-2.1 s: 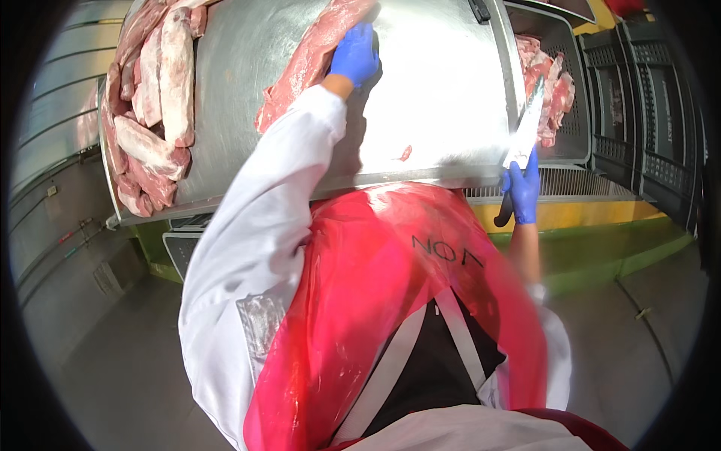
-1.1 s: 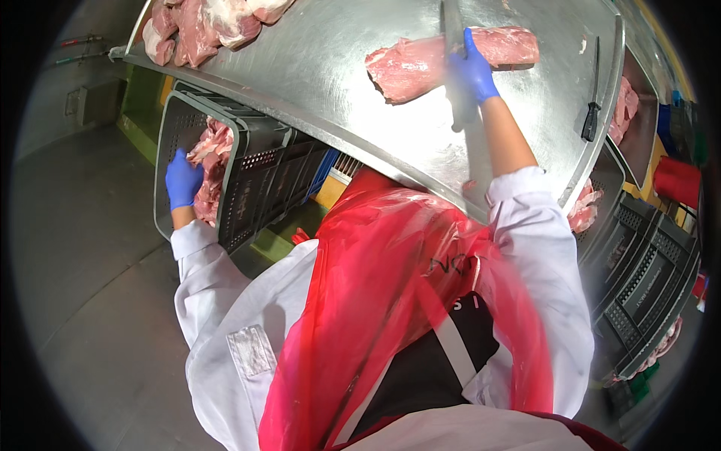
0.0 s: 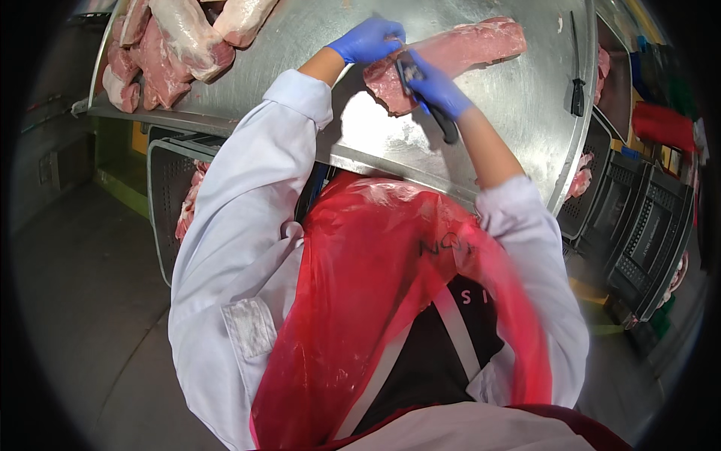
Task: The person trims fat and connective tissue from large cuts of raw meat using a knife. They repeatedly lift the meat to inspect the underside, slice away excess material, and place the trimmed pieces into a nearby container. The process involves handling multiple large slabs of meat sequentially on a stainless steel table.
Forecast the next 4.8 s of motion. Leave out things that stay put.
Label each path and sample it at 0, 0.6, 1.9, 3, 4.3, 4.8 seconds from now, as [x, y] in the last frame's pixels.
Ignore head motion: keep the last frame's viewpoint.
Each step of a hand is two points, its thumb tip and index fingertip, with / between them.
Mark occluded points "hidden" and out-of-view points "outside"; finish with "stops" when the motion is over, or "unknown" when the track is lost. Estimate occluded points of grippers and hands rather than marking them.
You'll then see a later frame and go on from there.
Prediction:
large black-handled knife: [415, 90] [398, 136] [394, 107] [512, 148] [549, 200] [539, 88]
long pork loin: [445, 56] [442, 60] [445, 61] [450, 61] [457, 70] [456, 74]
thin pink meat trimming: [399, 51] [225, 110] hidden hidden hidden hidden
left hand: [400, 44]/[398, 43] [189, 134]/[184, 123] [367, 89]/[367, 94] [417, 84]/[388, 43] [433, 59]/[425, 36] [397, 92]/[387, 69]
right hand: [412, 86]/[410, 56] [412, 153]/[401, 121] [397, 111]/[395, 78] [509, 165]/[520, 130] [541, 209]/[560, 193] [530, 94]/[553, 84]

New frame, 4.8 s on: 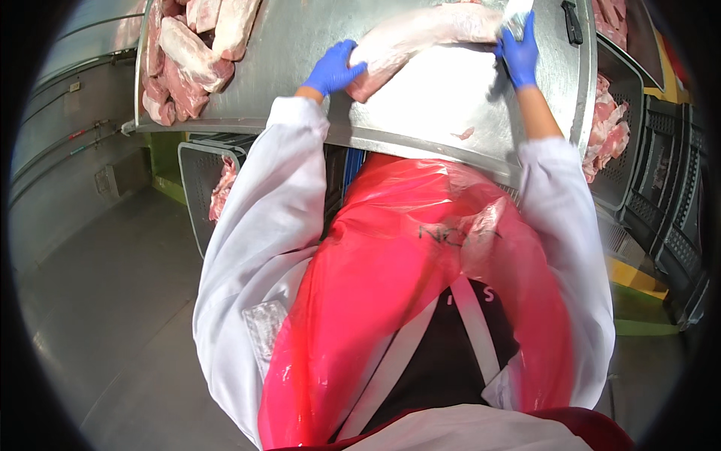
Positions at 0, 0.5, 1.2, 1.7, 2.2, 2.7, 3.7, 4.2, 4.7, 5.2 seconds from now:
large black-handled knife: [515, 20] [554, 41] [571, 138] [560, 114] [542, 90] [523, 58] [539, 60] [512, 52] [498, 90] [468, 55]
long pork loin: [419, 32] [439, 46] [413, 34] [411, 32] [401, 31] [403, 37] [401, 30] [405, 36] [416, 35] [426, 34]
long strip of fat: hidden hidden hidden hidden hidden hidden hidden hidden [457, 27] [437, 22]
left hand: [365, 65]/[354, 46] [460, 107]/[458, 97] [508, 62]/[502, 57] [515, 58]/[509, 55] [509, 42]/[508, 40] [512, 37]/[515, 34] [497, 61]/[497, 48] [510, 25]/[508, 30] outside outside
right hand: [505, 29]/[530, 13] [551, 43]/[562, 11] [556, 154]/[580, 140] [546, 125]/[569, 108] [535, 96]/[554, 79] [523, 78]/[527, 45] [534, 71]/[548, 44] [514, 69]/[514, 34] [502, 102]/[501, 62] [474, 82]/[475, 51]

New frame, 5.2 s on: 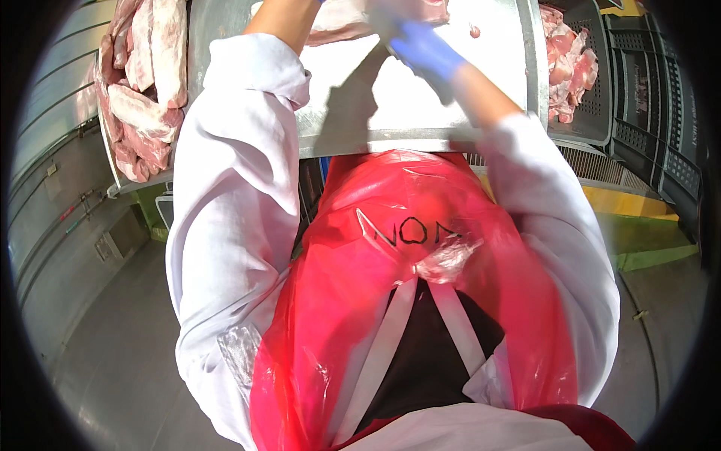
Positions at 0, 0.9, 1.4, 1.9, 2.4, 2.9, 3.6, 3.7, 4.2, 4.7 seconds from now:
large black-handled knife: [389, 28] [333, 72] [305, 25] [275, 76] [229, 70] [459, 9] outside outside [305, 9] outside
long pork loin: [355, 18] [358, 16] [361, 13] [335, 19] [340, 21] [340, 21] [340, 21] [340, 21] [340, 21] [346, 24]
long strip of fat: [354, 5] [296, 18] [274, 15] [250, 13] outside [581, 60] hidden hidden hidden hidden
right hand: [402, 55]/[396, 21] [334, 75]/[332, 39] [299, 39]/[301, 13] [272, 83]/[280, 48] [237, 85]/[222, 49] [456, 27]/outside [349, 2]/outside outside outside/[300, 3] outside

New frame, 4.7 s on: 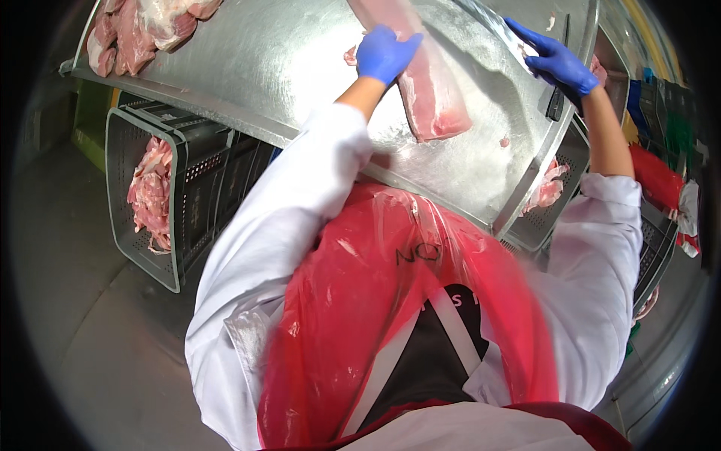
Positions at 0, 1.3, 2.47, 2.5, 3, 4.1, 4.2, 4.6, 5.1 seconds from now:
large black-handled knife: [513, 39] [460, 110] [470, 204] [470, 199] outside [411, 72] [364, 54] [359, 75] [338, 132]
long pork loin: [419, 65] [411, 67] [404, 53] [404, 53] [398, 49] [375, 66] [381, 66] [373, 67] [371, 72]
small fatty meat scrap: [351, 55] [370, 72] hidden hidden hidden hidden hidden hidden hidden
flat pink meat trimming: hidden [387, 79] [346, 95] [339, 92] [120, 154] hidden hidden hidden hidden
small meat trimming: hidden hidden hidden hidden hidden hidden hidden [300, 61] [243, 68]
left hand: [403, 39]/[386, 36] [364, 49]/[363, 46] [321, 93]/[312, 92] [315, 90]/[304, 90] [107, 173]/[109, 177] [300, 56]/[296, 51] [292, 56]/[290, 54] [293, 62]/[293, 61] [241, 77]/[240, 78]
right hand: [527, 65]/[506, 28] [478, 124]/[448, 93] [475, 222]/[476, 195] [475, 219]/[478, 193] outside [409, 85]/[417, 45] [368, 76]/[376, 39] [375, 83]/[352, 63] [360, 144]/[343, 111]

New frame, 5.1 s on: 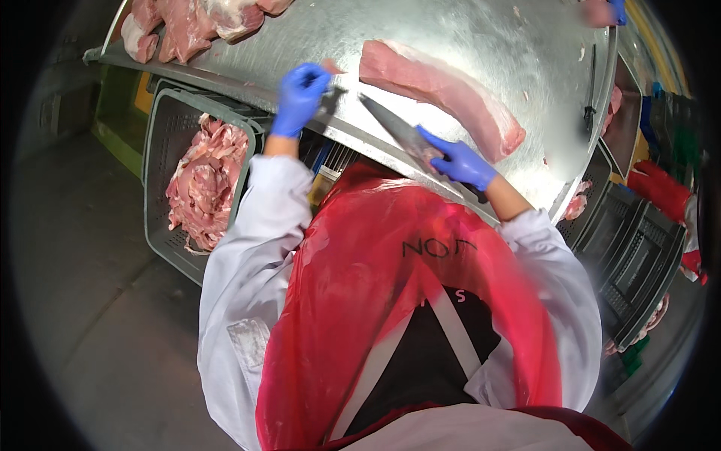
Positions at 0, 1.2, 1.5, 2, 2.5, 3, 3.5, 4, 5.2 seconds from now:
large black-handled knife: [415, 142] [513, 138] [515, 128] [505, 194] [524, 113] [509, 97] [480, 126] [482, 94] [427, 141]
long pork loin: [448, 90] [462, 97] [458, 95] [466, 93] [479, 92] [471, 96] [445, 95] [450, 97] [448, 106]
long strip of fat and sinew: hidden hidden hidden hidden hidden hidden [475, 69] hidden [439, 89]
left hand: [328, 77]/[326, 78] [436, 92]/[438, 77] [441, 97]/[444, 83] [464, 93]/[460, 81] [512, 72]/[500, 73] [522, 69]/[507, 66] [508, 53]/[495, 48] [533, 64]/[519, 59] outside/[525, 5]
right hand: [434, 155]/[421, 123] [504, 148]/[522, 136] [506, 137]/[526, 125] [498, 203]/[516, 181] [518, 115]/[535, 102] [509, 99]/[518, 75] [483, 125]/[487, 101] [479, 104]/[480, 87] [428, 145]/[438, 114]

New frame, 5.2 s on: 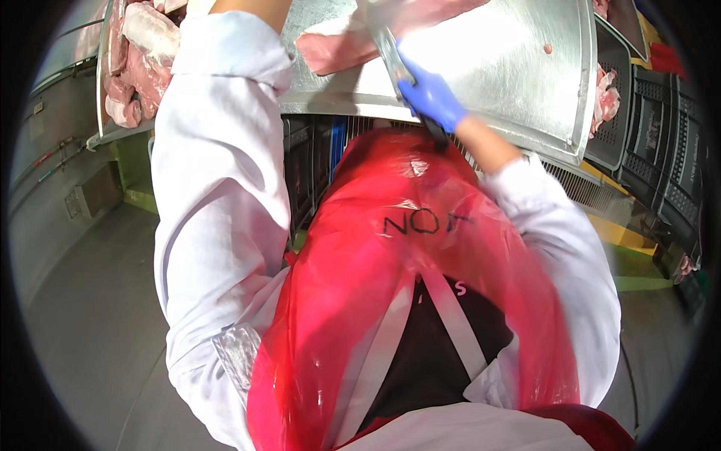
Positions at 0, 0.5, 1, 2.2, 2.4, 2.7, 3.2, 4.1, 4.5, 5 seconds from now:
large black-handled knife: [399, 73] [370, 46] [332, 53] [496, 86] [482, 54] [424, 11] [417, 49] [405, 104] [436, 101] [519, 47]
long pork loin: [389, 25] [369, 24] [390, 18] [390, 18] [411, 21] [410, 26] [411, 25] [399, 32] [408, 24] [408, 24]
long strip of fat and sinew: [363, 11] [198, 22] [62, 99] hidden hidden hidden hidden hidden hidden hidden
narrow strip of sinewy meat: hidden hidden hidden hidden hidden outside [381, 28] [322, 40] [179, 137] hidden
right hand: [401, 76]/[398, 41] [368, 46]/[369, 17] [336, 66]/[326, 35] [495, 106]/[505, 67] [480, 69]/[492, 34] [429, 25]/outside [421, 56]/[411, 24] [416, 117]/[397, 81] [462, 123]/[437, 84] [517, 62]/[526, 32]

